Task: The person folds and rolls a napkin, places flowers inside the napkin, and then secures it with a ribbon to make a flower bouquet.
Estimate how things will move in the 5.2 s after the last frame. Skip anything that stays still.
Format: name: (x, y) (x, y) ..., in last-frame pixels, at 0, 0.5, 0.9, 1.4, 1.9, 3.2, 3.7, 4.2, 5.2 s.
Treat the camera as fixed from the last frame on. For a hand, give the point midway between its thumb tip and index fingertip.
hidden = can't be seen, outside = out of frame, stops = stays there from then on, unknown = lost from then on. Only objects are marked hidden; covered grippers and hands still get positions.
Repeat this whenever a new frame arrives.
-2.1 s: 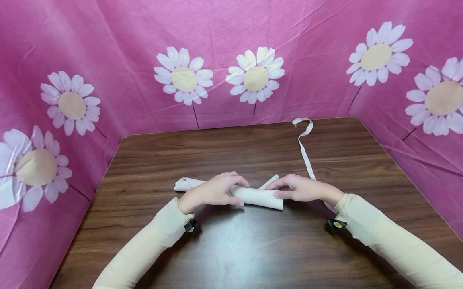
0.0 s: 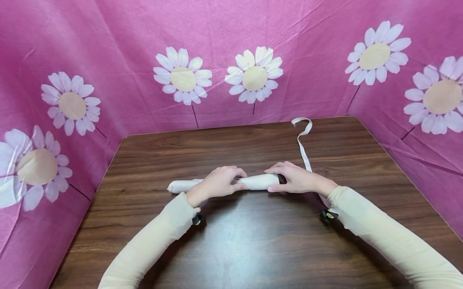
white cloth napkin: (233, 184) (231, 183) (231, 180) (231, 179) (232, 179) (234, 176) (245, 176) stops
left hand: (251, 184) (249, 180) (248, 176) (246, 183) (246, 182) (230, 183) (242, 175) stops
right hand: (272, 181) (272, 187) (269, 186) (271, 184) (270, 183) (250, 177) (256, 177) (251, 176) (256, 177)

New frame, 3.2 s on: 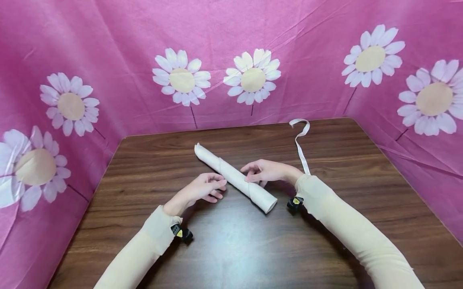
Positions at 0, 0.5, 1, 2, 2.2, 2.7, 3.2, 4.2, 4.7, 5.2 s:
white cloth napkin: (233, 176) (244, 177) stops
white satin ribbon: (305, 165) (305, 165) (305, 165) (305, 165) (305, 165) (304, 164) (298, 164) (297, 165) (288, 154) (275, 141)
left hand: (229, 183) (241, 175) (242, 172) (241, 174) (241, 174) (241, 175) (241, 175) (241, 175) (241, 175) (236, 168)
right hand: (248, 177) (254, 177) (250, 176) (254, 177) (275, 164) (310, 165) (302, 165) (302, 168) (294, 154) (282, 139)

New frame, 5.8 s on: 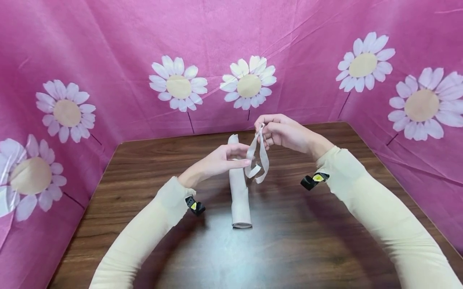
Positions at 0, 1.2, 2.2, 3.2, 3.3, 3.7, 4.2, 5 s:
white satin ribbon: (261, 130) (247, 131) (237, 133) (230, 129) (228, 130) (226, 135) (228, 131) (228, 136)
left hand: (256, 158) (229, 143) (206, 125) (206, 126) (204, 126) (199, 133) (202, 132) (203, 135)
right hand: (265, 131) (256, 137) (267, 141) (258, 132) (257, 132) (256, 133) (263, 127) (260, 134)

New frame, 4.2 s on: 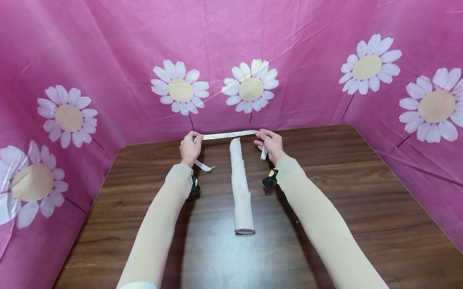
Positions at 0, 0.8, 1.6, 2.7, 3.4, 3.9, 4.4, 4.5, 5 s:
white satin ribbon: (230, 135) (230, 140) (230, 151) (235, 174) (234, 185) stops
left hand: (204, 135) (204, 138) (205, 155) (181, 186) (157, 197) (155, 197) (163, 172) (165, 169) (171, 158)
right hand: (266, 131) (263, 137) (266, 150) (286, 175) (312, 185) (316, 182) (313, 167) (311, 165) (298, 162)

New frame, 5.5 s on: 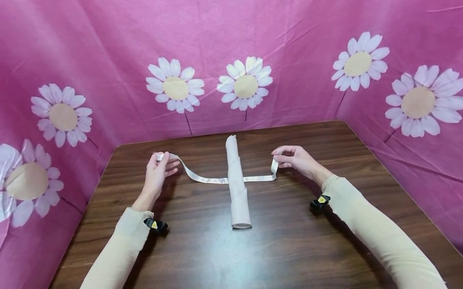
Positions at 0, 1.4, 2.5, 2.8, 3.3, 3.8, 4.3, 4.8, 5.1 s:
left hand: (169, 154) (204, 166) (207, 169) (208, 166) (215, 164) (227, 165) (230, 164) (226, 162) (221, 155)
right hand: (279, 157) (259, 158) (261, 161) (260, 160) (257, 154) (248, 157) (241, 160) (240, 161) (241, 156)

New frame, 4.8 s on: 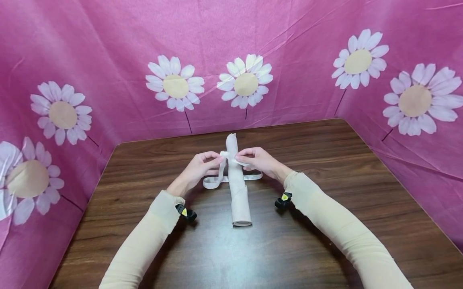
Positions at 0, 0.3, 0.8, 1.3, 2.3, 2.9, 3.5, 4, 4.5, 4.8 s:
left hand: (227, 160) (221, 153) (224, 156) (222, 156) (228, 159) (235, 163) (237, 165) (238, 164) (229, 155) (228, 160)
right hand: (240, 159) (241, 154) (237, 159) (239, 164) (241, 157) (240, 157) (243, 156) (241, 158) (245, 149) (249, 148)

